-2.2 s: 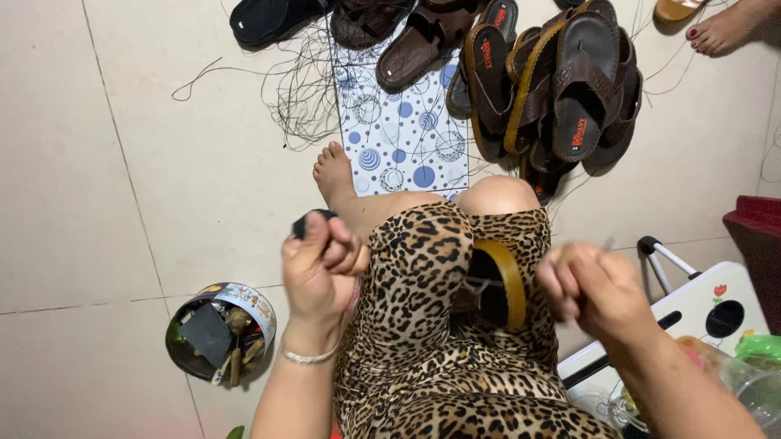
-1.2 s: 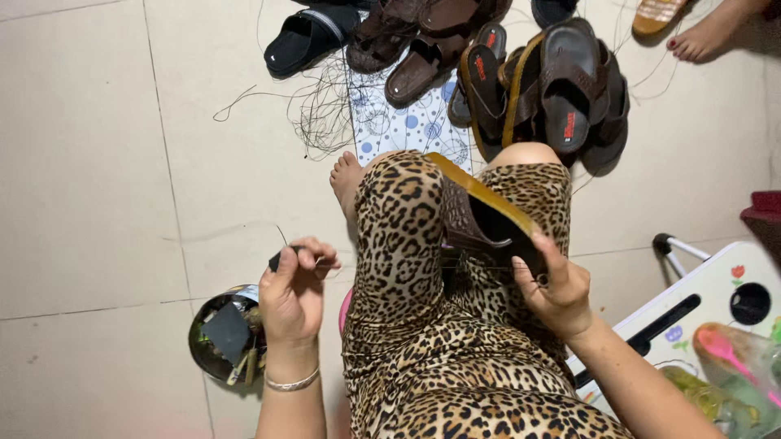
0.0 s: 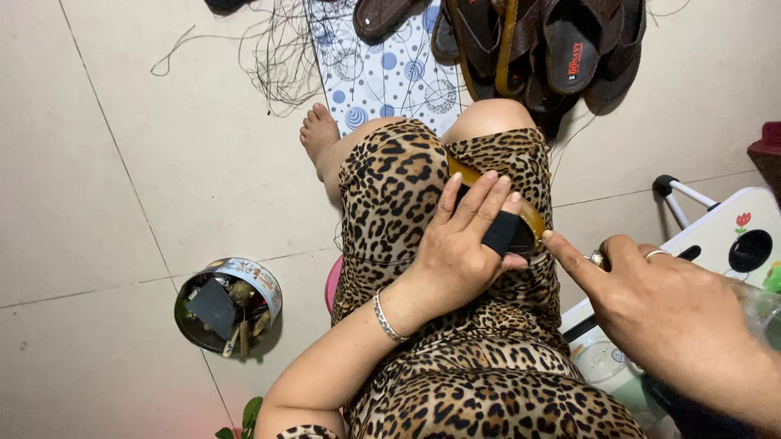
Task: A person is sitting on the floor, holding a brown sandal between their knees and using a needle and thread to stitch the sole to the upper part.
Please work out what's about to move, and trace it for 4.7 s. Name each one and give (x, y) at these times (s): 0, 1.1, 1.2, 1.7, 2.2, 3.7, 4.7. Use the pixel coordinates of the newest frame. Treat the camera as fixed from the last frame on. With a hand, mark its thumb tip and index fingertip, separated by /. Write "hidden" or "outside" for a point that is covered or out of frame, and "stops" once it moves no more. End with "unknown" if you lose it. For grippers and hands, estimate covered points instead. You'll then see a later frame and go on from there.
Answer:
brown sandal with tan sole: (500, 207) (493, 210) (489, 203) (489, 199) (489, 199) (496, 198) (486, 200)
stitching awl: (588, 257) (658, 262) (629, 259) (542, 280) (610, 225) (588, 243) (565, 244)
black stitching thread: (378, 262) (489, 224) (571, 255) (511, 270) (565, 218) hidden hidden
left hand: (534, 263)/(514, 197) (487, 238)/(486, 202) (516, 255)/(505, 200) (511, 283)/(513, 234) (458, 263)/(484, 270) (527, 259)/(495, 200) (507, 261)/(503, 251)
right hand: (617, 285)/(554, 239) (662, 279)/(635, 220) (621, 265)/(603, 227) (519, 287)/(513, 260) (603, 232)/(586, 184) (613, 264)/(545, 235) (605, 271)/(539, 234)

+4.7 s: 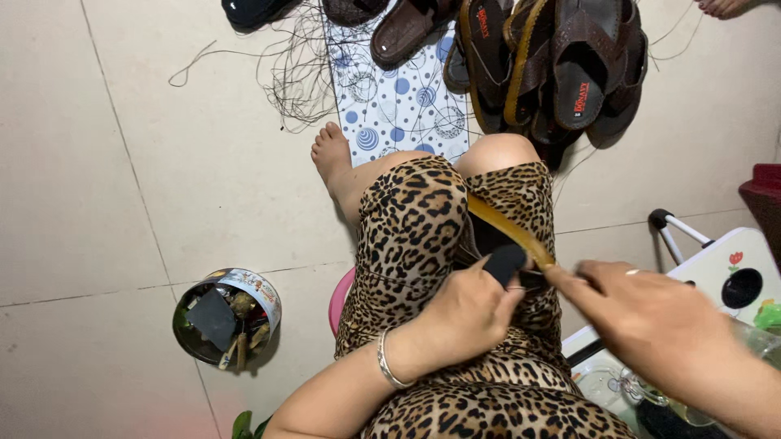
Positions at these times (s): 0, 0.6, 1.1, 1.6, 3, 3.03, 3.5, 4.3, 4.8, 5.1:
brown sandal with tan sole: (502, 234) (504, 240) (499, 239) (499, 227) (529, 233) (529, 233) (529, 233) (529, 233) (494, 235) (500, 213)
stitching awl: (574, 278) (576, 279) (539, 276) (635, 286) (555, 284) (556, 287) (574, 295) (614, 314) (605, 309) (600, 307)
black stitching thread: hidden (505, 297) (500, 269) (569, 282) (520, 288) (521, 291) (499, 286) (540, 290) (481, 305) (481, 326)
left hand: (520, 293)/(515, 282) (511, 297)/(510, 250) (508, 281)/(490, 228) (534, 303)/(529, 222) (514, 310)/(530, 275) (518, 313)/(534, 276) (460, 322)/(468, 332) (531, 297)/(521, 258) (415, 288)/(427, 308) (406, 304)/(419, 328)
right hand: (611, 306)/(549, 267) (600, 297)/(548, 264) (565, 291)/(549, 270) (615, 306)/(589, 259) (524, 297)/(520, 278) (523, 296)/(519, 275) (667, 226)/(664, 215) (581, 316)/(552, 326) (520, 247)/(500, 218) (531, 256)/(526, 236)

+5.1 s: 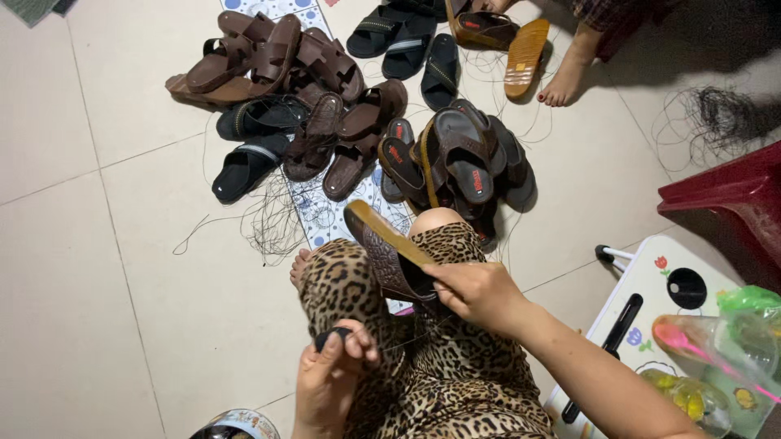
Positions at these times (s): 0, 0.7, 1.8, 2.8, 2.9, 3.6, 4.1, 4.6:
brown sandal with tan sole: (393, 254) (408, 258) (402, 243) (413, 259) (411, 260) (406, 255) stops
stitching awl: (484, 300) (499, 308) (468, 308) (532, 316) (539, 316) (510, 312) (491, 310) (506, 305)
black stitching thread: (403, 341) (438, 318) hidden (493, 278) (494, 297) (493, 271) (425, 297) (461, 309)
left hand: (339, 336)/(355, 356) (451, 343)/(417, 280) (464, 316)/(440, 267) (441, 316)/(429, 285) (445, 319)/(430, 284) (421, 332)/(417, 330) (302, 274)/(323, 268) (449, 325)/(441, 304)
right hand: (440, 285)/(426, 269) (507, 332)/(474, 308) (489, 323)/(466, 301) (563, 334)/(510, 298) (553, 333)/(515, 292) (518, 303)/(494, 301) (486, 325)/(475, 326) (482, 306)/(473, 302)

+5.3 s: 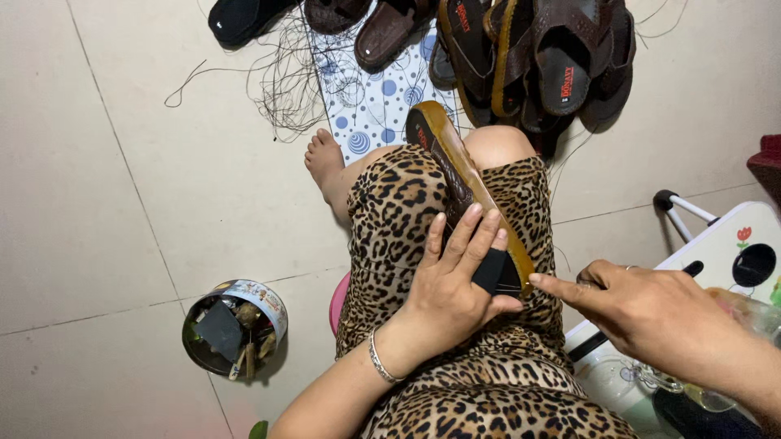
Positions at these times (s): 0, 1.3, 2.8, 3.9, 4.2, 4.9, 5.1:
brown sandal with tan sole: (470, 195) (471, 199) (475, 195) (475, 195) (475, 195) (460, 180) (459, 181)
stitching awl: (580, 285) (633, 284) (612, 270) (618, 310) (607, 273) (577, 276) (528, 274)
black stitching thread: (506, 289) (573, 293) (486, 266) (549, 307) (402, 281) (337, 247) (386, 257)
left hand: (531, 310)/(502, 231) (506, 283)/(504, 238) (332, 190)/(362, 211) (529, 316)/(520, 267) (243, 236)/(233, 255) (531, 293)/(497, 219) (522, 301)/(494, 227)
right hand: (592, 314)/(537, 277) (609, 303)/(591, 262) (595, 281)/(588, 312) (587, 298)/(575, 284) (603, 291)/(578, 236) (597, 304)/(544, 261) (555, 293)/(544, 272)

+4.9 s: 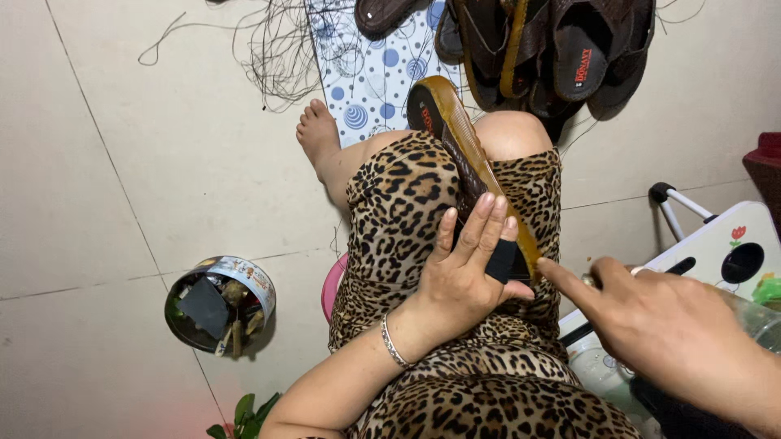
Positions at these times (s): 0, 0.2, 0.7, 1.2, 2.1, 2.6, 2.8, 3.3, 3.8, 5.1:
brown sandal with tan sole: (473, 174) (474, 176) (477, 191) (490, 202) (490, 202) (487, 192) (484, 196) stops
stitching awl: (586, 279) (536, 276) (533, 277) (591, 277) (544, 282) (547, 277) (659, 289) (584, 319) hidden (572, 280)
black stitching thread: (337, 241) (388, 252) (506, 278) (509, 283) (518, 298) (519, 282) (593, 285) (556, 305) (507, 302) (507, 286)
left hand: (542, 299)/(512, 219) (534, 309)/(508, 228) (497, 286)/(499, 260) (467, 282)/(476, 233) (500, 333)/(507, 328) (516, 299)/(516, 274) (525, 301)/(518, 234) (502, 281)/(498, 243) (468, 312)/(459, 311) (478, 282)/(432, 211)
right hand: (604, 309)/(553, 262) (563, 296)/(553, 274) (558, 295)/(544, 270) (603, 303)/(563, 266) (550, 297)/(545, 272) (592, 301)/(550, 273) (636, 305)/(610, 253) (578, 322)/(555, 316) (681, 179)/(691, 162) (589, 303)/(540, 267)

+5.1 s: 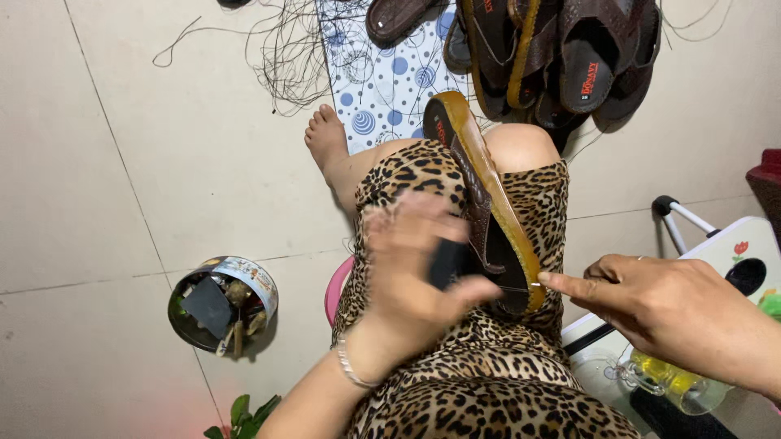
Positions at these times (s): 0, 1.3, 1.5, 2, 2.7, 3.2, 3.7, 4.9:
brown sandal with tan sole: (488, 205) (487, 201) (486, 200) (488, 206) (488, 206) (488, 206) (509, 194) (491, 218)
stitching awl: (576, 287) (661, 296) (589, 313) (597, 303) (609, 288) (609, 250) (592, 238) (576, 303)
black stitching thread: (512, 290) (588, 285) (550, 280) (524, 291) (480, 273) (514, 289) (458, 362) hidden
left hand: (484, 285)/(440, 215) (505, 281)/(509, 240) (506, 280)/(513, 254) (504, 304)/(512, 284) (320, 206)/(357, 220) (435, 298)/(454, 299) (359, 340)/(383, 357) (531, 340)/(505, 258)
right hand: (593, 309)/(544, 273) (649, 313)/(615, 261) (585, 299)/(587, 315) (591, 287)/(579, 271) (579, 275)/(578, 312) (549, 258)/(544, 226) (561, 237)/(558, 182) (586, 327)/(534, 298)

